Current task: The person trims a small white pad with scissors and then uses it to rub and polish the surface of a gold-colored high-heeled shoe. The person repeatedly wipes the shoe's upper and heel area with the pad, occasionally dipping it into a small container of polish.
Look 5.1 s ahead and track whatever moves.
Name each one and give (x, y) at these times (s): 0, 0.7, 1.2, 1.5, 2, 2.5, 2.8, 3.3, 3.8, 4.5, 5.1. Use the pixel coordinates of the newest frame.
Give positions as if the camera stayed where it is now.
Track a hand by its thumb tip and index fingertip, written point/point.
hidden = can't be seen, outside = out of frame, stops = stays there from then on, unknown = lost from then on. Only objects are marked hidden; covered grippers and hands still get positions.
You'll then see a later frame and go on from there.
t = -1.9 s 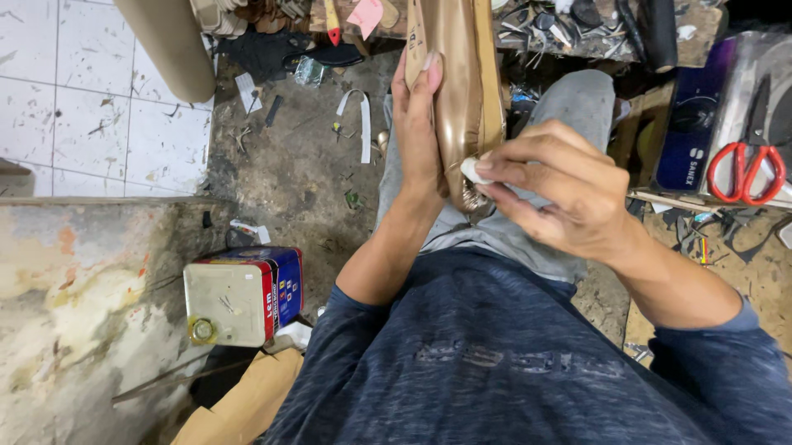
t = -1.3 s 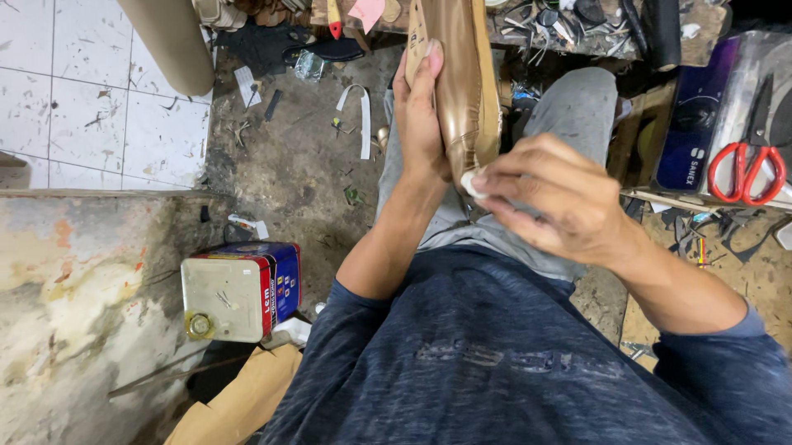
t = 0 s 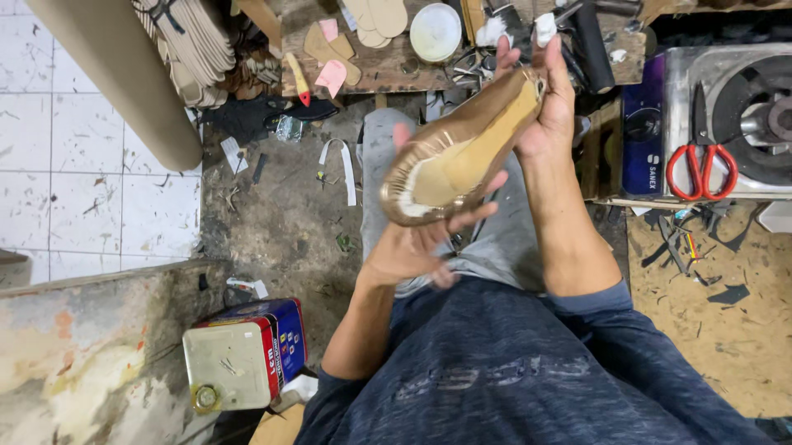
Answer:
gold shoe on a last: (463, 148) (457, 140) (449, 133) (447, 135) (456, 142) (458, 152) (452, 153) (452, 154) (455, 156) (454, 171) (456, 184)
small white pad: (544, 27) (517, 110) (479, 152) (480, 152) (482, 159) (479, 159) (472, 153) (470, 158) (468, 150) (468, 163) (462, 162)
left hand: (444, 211)/(413, 128) (485, 184)/(439, 139) (474, 175)/(442, 139) (471, 175)/(444, 141) (474, 178)/(448, 135) (481, 180)/(445, 128) (481, 180)/(445, 127) (484, 184)/(443, 127) (488, 193)/(442, 122) (493, 216)/(446, 120) (475, 213)/(443, 132)
right hand: (561, 42)/(541, 38) (538, 118)/(546, 93) (489, 150)/(494, 127) (487, 149)/(489, 126) (493, 165)/(492, 140) (496, 170)/(489, 149) (490, 175)/(487, 148) (487, 170)/(481, 149) (477, 164)/(478, 148) (480, 162)/(479, 145) (469, 161)/(469, 143)

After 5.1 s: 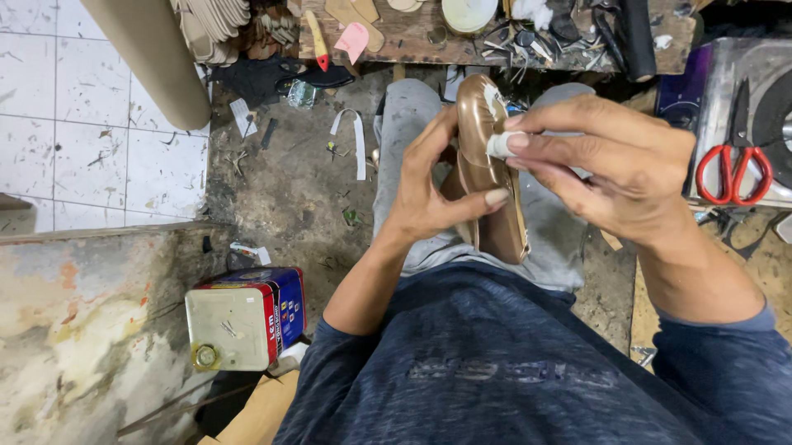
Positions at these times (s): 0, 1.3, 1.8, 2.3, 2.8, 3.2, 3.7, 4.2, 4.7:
gold shoe on a last: (486, 167) (475, 159) (429, 156) (406, 159) (392, 144) (435, 137) (460, 161) (465, 165) (459, 167)
small white pad: (504, 145) (535, 109) (500, 49) outside outside (469, 39) (495, 87) (499, 94) (472, 153)
left hand: (503, 200)/(479, 110) (420, 164)/(462, 93) (366, 122)/(420, 80) (353, 148)/(379, 116) (350, 144)/(376, 107) (422, 156)/(407, 97) (450, 186)/(437, 116) (450, 177)/(441, 111) (438, 151)/(436, 99)
right hand: (510, 143)/(515, 124) (538, 119)/(568, 93) (519, 64)/(526, 39) (487, 8)/outside outside (488, 41)/(499, 9) (505, 87)/(511, 55) (506, 112)/(513, 83) (486, 162)/(487, 140)

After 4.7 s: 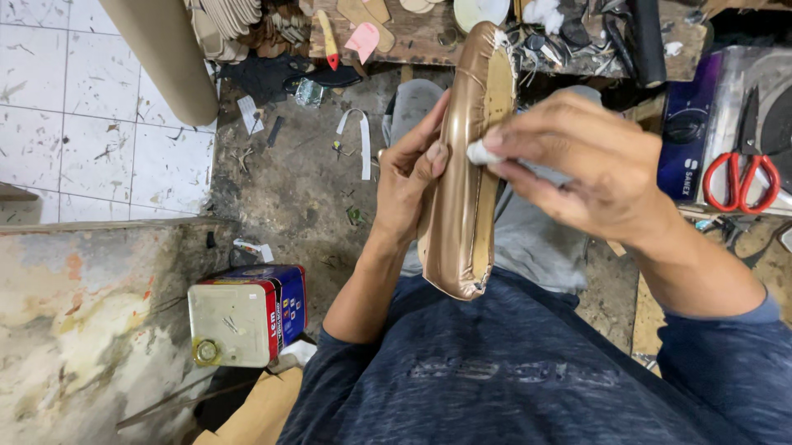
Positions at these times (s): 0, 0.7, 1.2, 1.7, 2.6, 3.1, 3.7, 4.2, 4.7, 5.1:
gold shoe on a last: (468, 167) (460, 151) (344, 147) (345, 205) (364, 186) stops
gold shoe on a last: hidden hidden hidden hidden hidden hidden (477, 40) (397, 150) (416, 108) (457, 108)
small white pad: (483, 152) (458, 211) (589, 61) (630, 96) (540, 103) (517, 107) (540, 53) (494, 3) (496, 31) (500, 80)
left hand: (447, 150)/(446, 99) (425, 127)/(436, 89) (331, 171)/(370, 140) (353, 197)/(327, 191) (351, 129)/(328, 110) unknown
right hand: (495, 162)/(498, 140) (479, 242)/(472, 228) (605, 76)/(610, 61) (638, 109)/(638, 104) (547, 108)/(548, 89) (521, 114)/(522, 97) (546, 61)/(553, 49) (491, 13)/outside outside (506, 89)/(518, 58)

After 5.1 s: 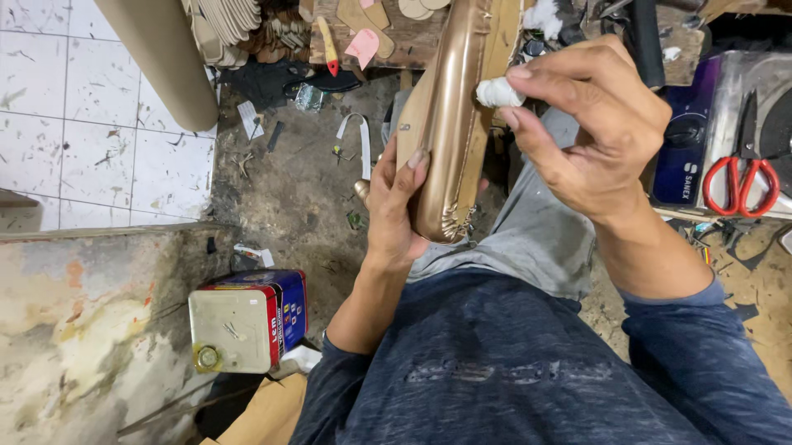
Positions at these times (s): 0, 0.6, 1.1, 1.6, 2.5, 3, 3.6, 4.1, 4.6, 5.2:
gold shoe on a last: (455, 117) (460, 122) (455, 114) (531, 107) (495, 143) (484, 129) (485, 129) (485, 137) (479, 133) (482, 140)
small white pad: (499, 91) (481, 183) (462, 210) (494, 165) (557, 75) (535, 135) (526, 196) (532, 121) (535, 160) (540, 163)
left hand: (416, 158)/(430, 116) (425, 154)/(422, 114) (420, 145)/(423, 111) (386, 189)/(451, 87) (484, 179)/(493, 159) (474, 162)/(478, 137) (434, 199)/(431, 188) (466, 166)/(471, 145) (467, 158)/(471, 122) (467, 157)/(472, 117)
right hand: (505, 100)/(517, 69) (484, 190)/(490, 168) (477, 222)/(478, 202) (739, 1)/outside (564, 89)/(580, 55) (543, 145)/(554, 114) (529, 204)/(552, 168) (540, 136)/(555, 100) (542, 161)/(550, 135) (546, 170)/(553, 140)

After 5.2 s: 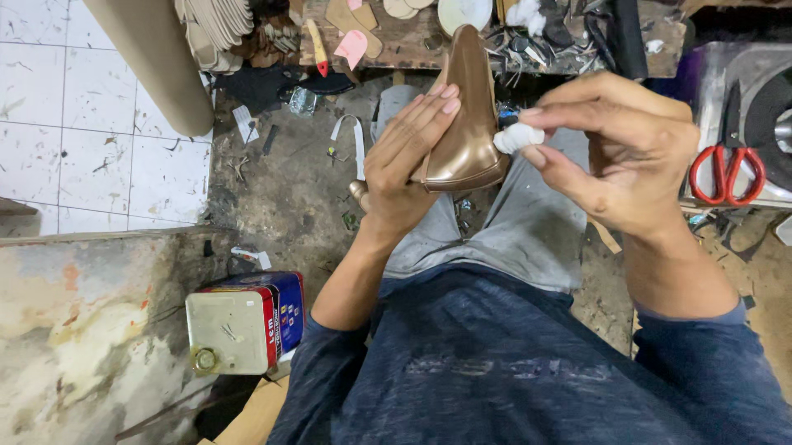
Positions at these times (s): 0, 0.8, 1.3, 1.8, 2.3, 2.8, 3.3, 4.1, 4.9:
gold shoe on a last: (463, 121) (465, 136) (460, 139) (465, 144) (465, 155) (462, 163) (460, 167) (434, 145) (415, 129)
small white pad: (517, 137) (514, 142) (508, 137) (502, 128) (494, 79) (488, 79) (476, 101) outside outside
left hand: (450, 140)/(452, 97) (462, 160)/(458, 101) (458, 166)/(445, 106) (478, 188)/(454, 135) (443, 139)/(432, 95) (439, 122)/(441, 90) (430, 113)/(443, 94) (393, 130)/(432, 115) (378, 118)/(430, 110)
right hand: (524, 145)/(529, 112) (522, 142)/(516, 112) (516, 142)/(521, 111) (506, 135)/(517, 103) (502, 90)/(512, 60) (498, 89)/(503, 58) (488, 110)/(482, 79) (505, 6)/outside outside

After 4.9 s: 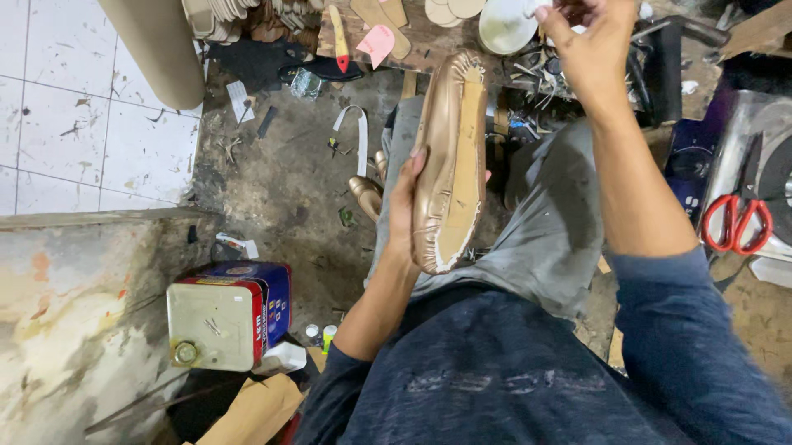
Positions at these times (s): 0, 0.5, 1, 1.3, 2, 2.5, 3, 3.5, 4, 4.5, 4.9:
gold shoe on a last: (450, 163) (486, 157) (481, 155) (469, 153) (470, 161) (467, 159) (463, 157) (431, 207) (404, 193) (435, 192) (506, 174)
small white pad: (536, 6) (541, 104) (524, 177) (509, 207) (505, 232) (489, 272) (482, 274) (536, 31) (527, 26) (545, 34) (553, 194)
left hand: (415, 149)/(467, 143) (456, 160)/(450, 118) (461, 156)/(450, 114) (453, 148)/(434, 108) (446, 144)/(441, 118) (446, 137)/(450, 121) (443, 147)/(449, 135) (389, 201)/(411, 169) (421, 241)/(378, 171) (466, 231)/(413, 168) (532, 216)/(492, 186)
right hand: (538, 10)/outside (547, 115)/(563, 91) (528, 187)/(539, 163) (516, 213)/(525, 190) (507, 243)/(516, 224) (499, 283)/(501, 270) (490, 276)/(491, 259) (535, 40)/(544, 21) (526, 39)/(529, 23) (557, 40)/(564, 31) (558, 200)/(574, 169)

